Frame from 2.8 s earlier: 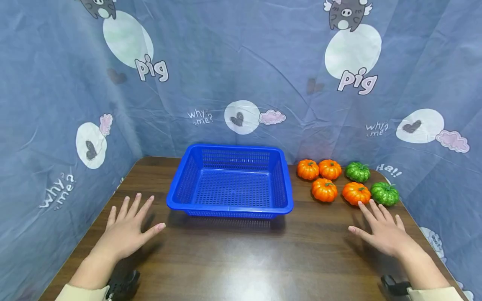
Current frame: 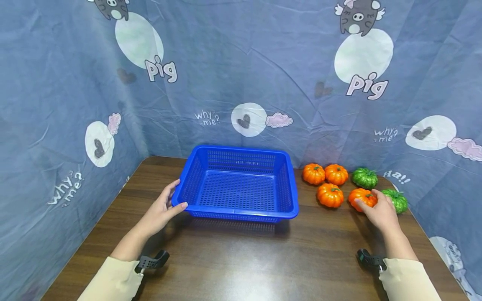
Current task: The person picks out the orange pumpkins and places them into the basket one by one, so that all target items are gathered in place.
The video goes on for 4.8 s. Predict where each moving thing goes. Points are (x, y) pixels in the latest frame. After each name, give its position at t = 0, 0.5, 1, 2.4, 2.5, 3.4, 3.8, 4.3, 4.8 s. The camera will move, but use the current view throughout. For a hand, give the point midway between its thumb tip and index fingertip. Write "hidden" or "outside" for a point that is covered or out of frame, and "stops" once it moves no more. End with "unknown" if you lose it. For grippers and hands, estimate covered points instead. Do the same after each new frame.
small orange pumpkin: (362, 200) (363, 200) (363, 200) (360, 192) (359, 190) (330, 176) (309, 174) (286, 171) (266, 170)
right hand: (357, 194) (357, 195) (358, 195) (355, 187) (354, 186) (324, 174) (304, 171) (280, 167) (260, 166)

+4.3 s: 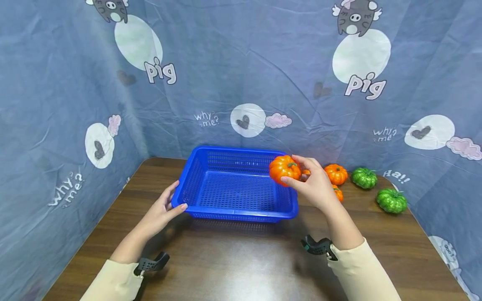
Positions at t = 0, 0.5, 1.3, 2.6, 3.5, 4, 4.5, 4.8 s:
small orange pumpkin: (285, 171) (265, 170) (233, 174) (209, 186) (209, 195) stops
right hand: (279, 167) (259, 166) (226, 170) (202, 182) (203, 189) (204, 189) (204, 188) (205, 186)

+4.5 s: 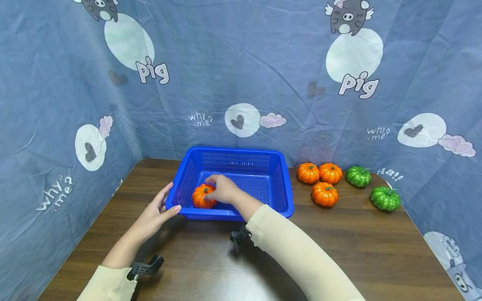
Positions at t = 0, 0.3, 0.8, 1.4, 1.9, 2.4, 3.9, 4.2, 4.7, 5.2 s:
right hand: (198, 189) (200, 187) (204, 183) (216, 181) (231, 179) (252, 178) (309, 181) (314, 182) (322, 184) (322, 186)

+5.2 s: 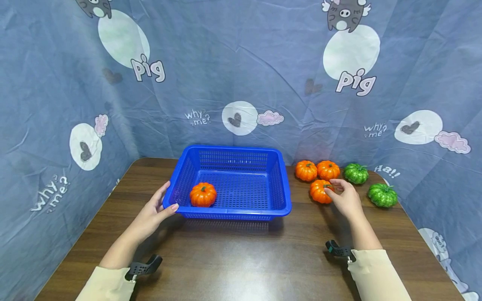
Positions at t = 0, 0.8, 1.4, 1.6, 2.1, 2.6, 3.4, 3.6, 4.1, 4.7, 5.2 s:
small orange pumpkin: (322, 191) (322, 192) (321, 191) (321, 191) (323, 190) (322, 187) (318, 183) (317, 182) (309, 178) (295, 168) (280, 163)
right hand: (320, 184) (317, 186) (315, 186) (315, 186) (316, 184) (315, 182) (311, 177) (310, 177) (303, 173) (289, 162) (273, 158)

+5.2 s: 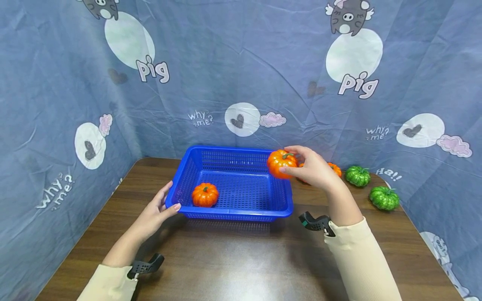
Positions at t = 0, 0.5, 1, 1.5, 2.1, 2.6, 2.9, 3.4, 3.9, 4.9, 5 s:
small orange pumpkin: (282, 164) (266, 165) (254, 167) (246, 170) (242, 173) (239, 176) (239, 179) (237, 179) (231, 179) stops
right hand: (275, 159) (258, 159) (245, 163) (237, 165) (232, 168) (229, 171) (230, 174) (230, 175) (225, 175) (226, 169) (226, 168)

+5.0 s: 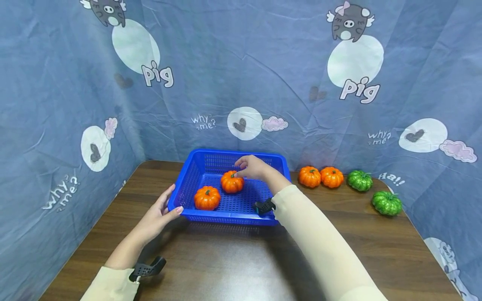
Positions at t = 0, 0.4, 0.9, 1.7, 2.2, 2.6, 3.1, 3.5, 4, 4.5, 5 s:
right hand: (228, 171) (234, 169) (242, 167) (265, 168) (283, 170) (295, 172) (306, 174) (308, 174) (308, 173) stops

